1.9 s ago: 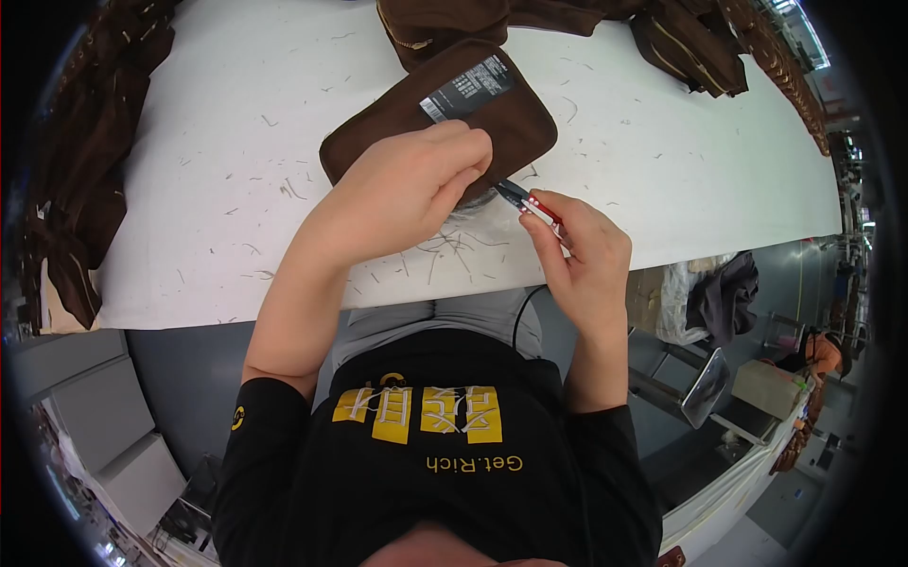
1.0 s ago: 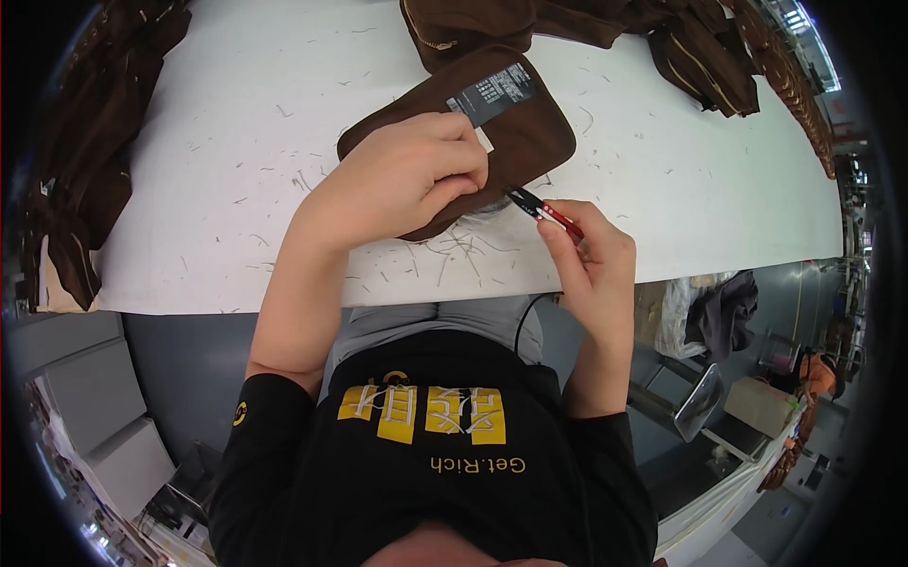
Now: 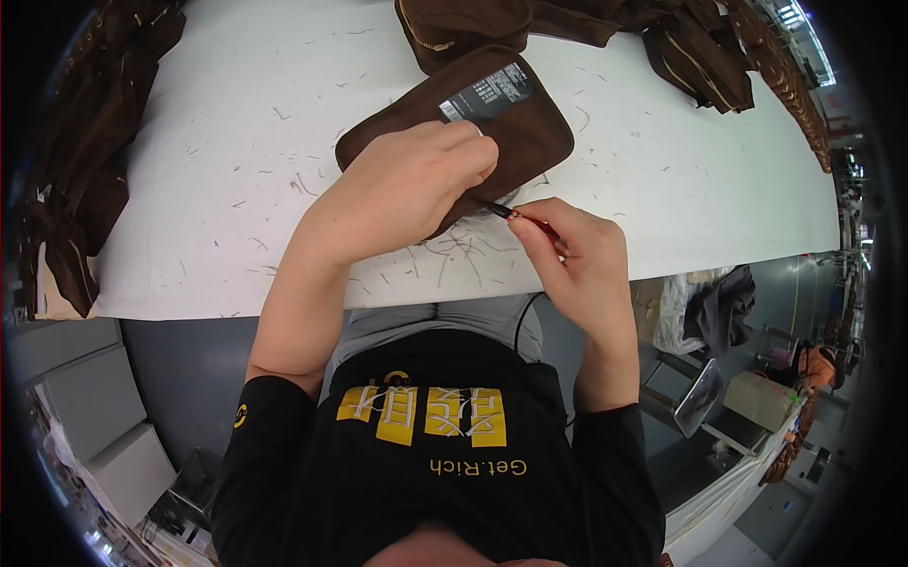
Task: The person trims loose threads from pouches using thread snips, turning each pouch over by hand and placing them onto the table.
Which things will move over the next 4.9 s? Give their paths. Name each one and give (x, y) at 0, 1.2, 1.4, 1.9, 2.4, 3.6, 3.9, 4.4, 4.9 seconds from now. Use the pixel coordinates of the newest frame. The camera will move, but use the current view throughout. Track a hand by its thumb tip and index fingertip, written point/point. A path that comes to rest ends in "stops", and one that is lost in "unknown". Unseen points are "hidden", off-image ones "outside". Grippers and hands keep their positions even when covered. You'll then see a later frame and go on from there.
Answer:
brown fabric zip pouch: (480, 125) (451, 147) (451, 146) (452, 146) (451, 146) (453, 147) (453, 147) (454, 149) (452, 162)
red-handled thread snips: (516, 217) (527, 227) (521, 225) (515, 230) (514, 238) (526, 231) (505, 249) (555, 216) (579, 176)
left hand: (468, 175)/(467, 172) (436, 238)/(435, 244) (441, 233)/(444, 237) (441, 233)/(440, 236) (435, 234)/(426, 240) (450, 235)/(439, 234) (439, 234)/(438, 234) (435, 236)/(429, 242) (417, 239)/(401, 246)
right hand: (516, 224)/(526, 220) (527, 242)/(536, 219) (517, 242)/(530, 218) (510, 242)/(526, 218) (509, 252)/(522, 226) (519, 245)/(532, 221) (504, 264)/(511, 237) (547, 229)/(563, 204) (561, 180)/(563, 151)

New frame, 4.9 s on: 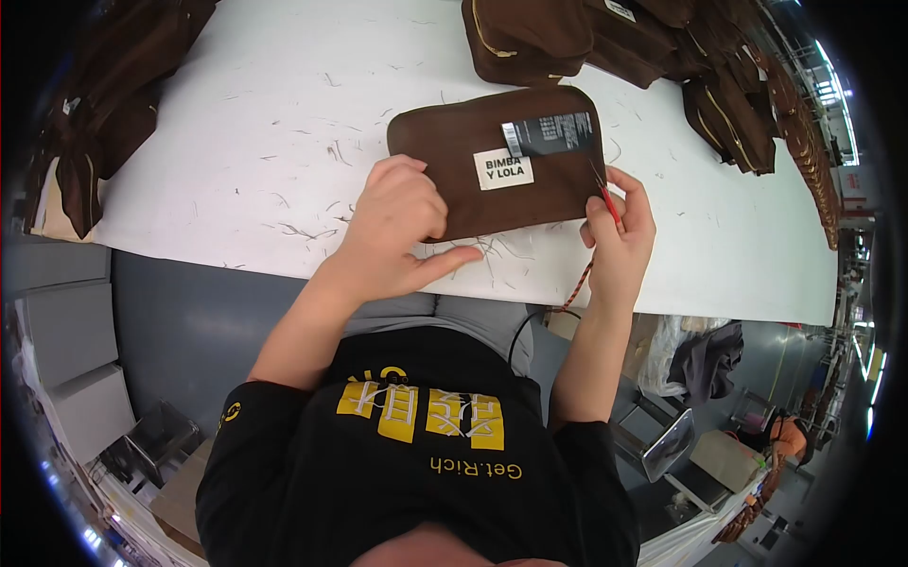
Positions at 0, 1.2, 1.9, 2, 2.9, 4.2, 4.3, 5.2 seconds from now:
brown fabric zip pouch: (497, 160) (495, 167) (498, 164) (500, 162) (506, 152) (523, 156) (523, 158) (501, 163)
red-handled thread snips: (607, 200) (595, 224) (594, 226) (589, 230) (583, 220) (565, 212) stops
left hand: (449, 224)/(434, 227) (402, 216)/(383, 241) (431, 228)/(446, 210) (433, 222)/(450, 208) (501, 183)/(515, 174) (516, 168)/(506, 171) (514, 161)/(504, 170) (475, 178)/(479, 167)
right hand: (590, 201)/(597, 174) (580, 225)/(594, 194) (578, 229)/(595, 194) (574, 234)/(576, 205) (560, 219)/(567, 212) (562, 228)/(575, 203) (561, 226)/(574, 203) (567, 221)/(572, 202)

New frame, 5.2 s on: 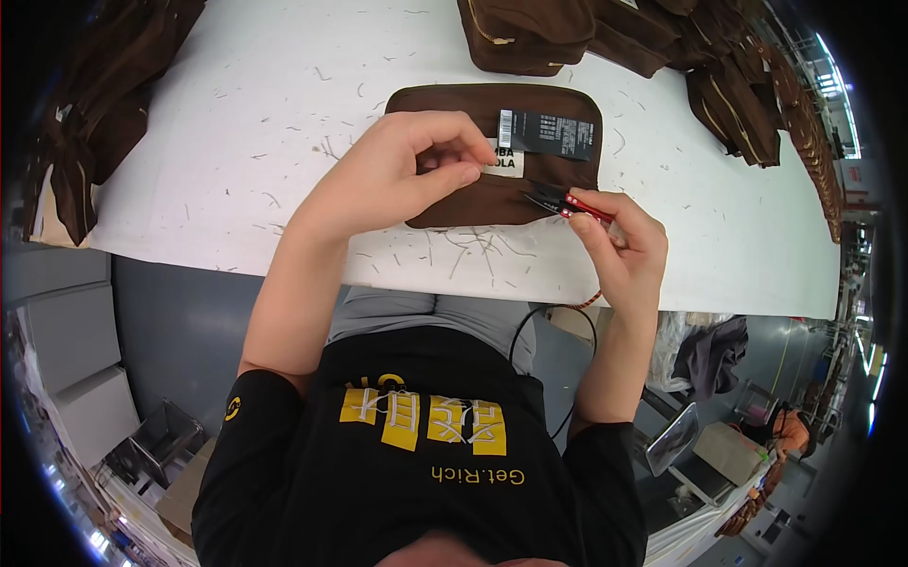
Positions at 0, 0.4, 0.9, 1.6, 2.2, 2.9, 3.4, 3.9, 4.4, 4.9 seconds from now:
brown fabric zip pouch: (499, 156) (498, 153) (498, 152) (498, 152) (515, 141) (515, 125) (514, 122) (515, 122) (511, 124) (507, 125)
red-handled thread snips: (570, 204) (572, 205) (584, 216) (595, 221) (647, 182) (591, 161) (572, 195) (569, 195) (558, 193) (547, 193)
left hand: (471, 173)/(476, 160) (484, 152)/(492, 134) (499, 198)/(506, 173) (491, 213)/(498, 180) (466, 146)/(445, 148) (465, 112)/(444, 130) (462, 112)/(433, 129) (462, 109)/(434, 129) (453, 105)/(427, 129) (448, 101)/(421, 130)
right hand: (570, 217)/(575, 197) (574, 216)/(581, 196) (579, 232)/(596, 207) (582, 240)/(599, 212) (622, 200)/(636, 176) (567, 152)/(559, 184) (571, 211)/(575, 195) (558, 208)/(574, 192) (543, 207)/(569, 186) (537, 205)/(558, 187)

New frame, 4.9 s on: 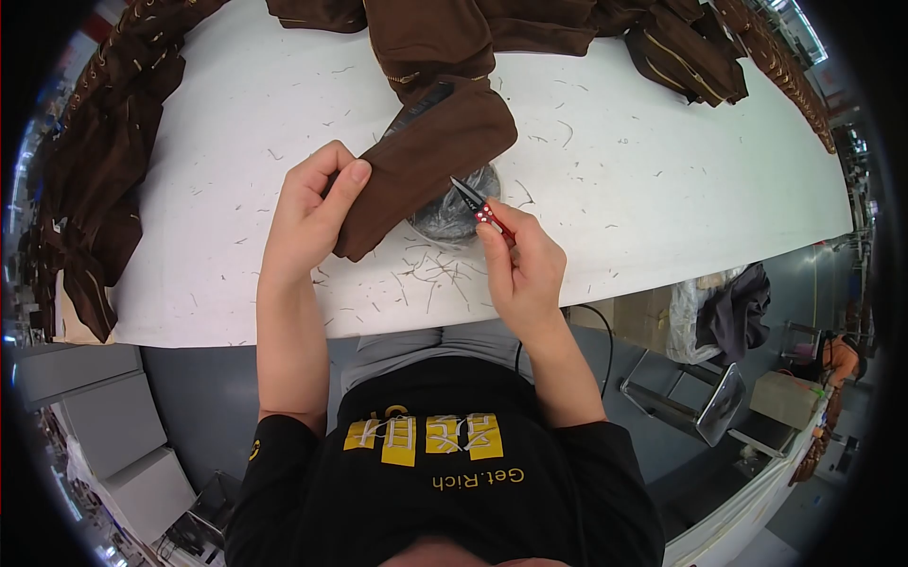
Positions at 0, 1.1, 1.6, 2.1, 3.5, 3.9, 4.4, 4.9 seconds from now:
brown fabric zip pouch: (424, 163) (422, 162) (424, 163) (423, 162) (422, 165) (419, 174) (438, 182) (426, 176)
red-handled thread snips: (484, 213) (484, 211) (486, 212) (485, 214) (485, 219) (502, 170) (553, 198) (524, 194)
left hand: (363, 161)/(351, 193) (364, 162)/(352, 191) (365, 163)/(353, 191) (364, 164)/(351, 190) (364, 164)/(346, 193) (347, 185)/(333, 210) (398, 247)/(384, 233) (408, 250)/(416, 239)
right hand: (478, 228)/(493, 204) (484, 226)/(493, 204) (486, 226)/(491, 206) (479, 233)/(485, 207) (482, 235)/(490, 208) (482, 183)/(483, 195) (501, 207)/(514, 228) (478, 199)/(494, 228)

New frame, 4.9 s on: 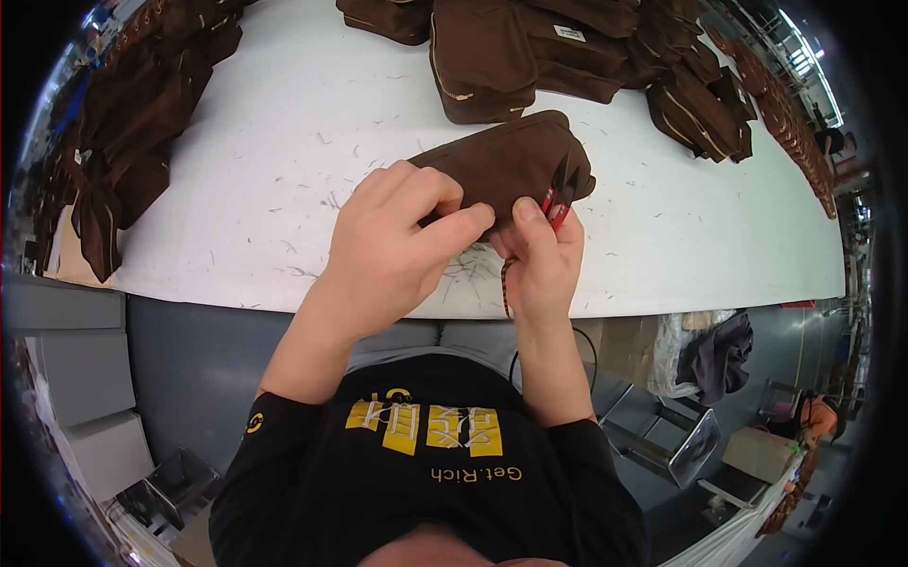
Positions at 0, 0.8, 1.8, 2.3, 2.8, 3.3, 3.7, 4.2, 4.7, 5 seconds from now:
brown fabric zip pouch: (485, 173) (478, 171) (484, 169) (486, 169) (486, 168) (485, 170) (467, 180) (465, 178) (477, 192) (480, 193)
red-handled thread snips: (556, 200) (550, 237) (542, 233) (534, 230) (533, 230) (574, 196) (566, 194) (551, 262) (565, 246) (569, 245)
left hand: (457, 230)/(471, 219) (449, 230)/(473, 213) (451, 229)/(477, 212) (450, 220)/(472, 208) (451, 218)/(474, 208) (457, 231)/(476, 225) (482, 243)/(493, 227) (479, 208)/(485, 212) (495, 221)/(502, 229) (493, 221)/(500, 229)
right hand: (522, 198)/(529, 224) (538, 249)/(557, 224) (531, 246)/(548, 224) (526, 240)/(541, 219) (527, 244)/(544, 220) (551, 200)/(549, 206) (535, 192)/(537, 214) (532, 273)/(561, 240) (559, 261)/(574, 228) (563, 260)/(576, 228)

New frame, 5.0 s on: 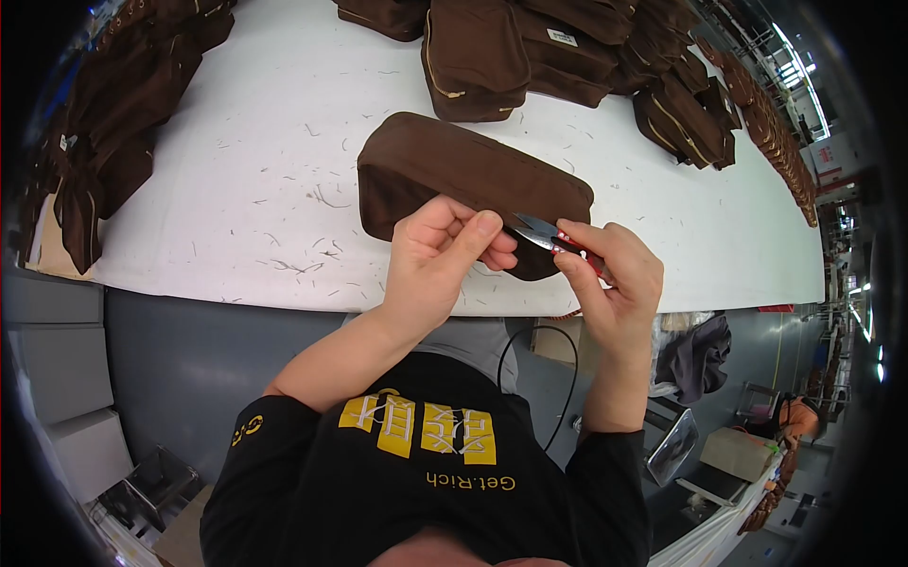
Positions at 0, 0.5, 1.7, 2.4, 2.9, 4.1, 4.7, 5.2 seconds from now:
brown fabric zip pouch: (472, 189) (475, 190) (471, 183) (459, 185) (458, 189) (488, 203) (566, 188) (576, 191)
red-handled thread snips: (559, 242) (559, 243) (550, 243) (530, 266) (555, 228) (610, 208) (649, 194) (651, 190)
left hand: (485, 217)/(491, 225) (488, 221)/(492, 227) (479, 220)/(482, 227) (443, 207)/(460, 218) (444, 207)/(466, 200) (389, 218)/(348, 187) (488, 231)/(480, 204) (507, 231)/(502, 211)
right hand: (553, 257)/(567, 226) (554, 258)/(566, 228) (543, 259)/(551, 228) (520, 282)/(531, 248) (543, 244)/(559, 212) (591, 219)/(585, 220) (610, 214)/(598, 190) (614, 217)/(601, 196)

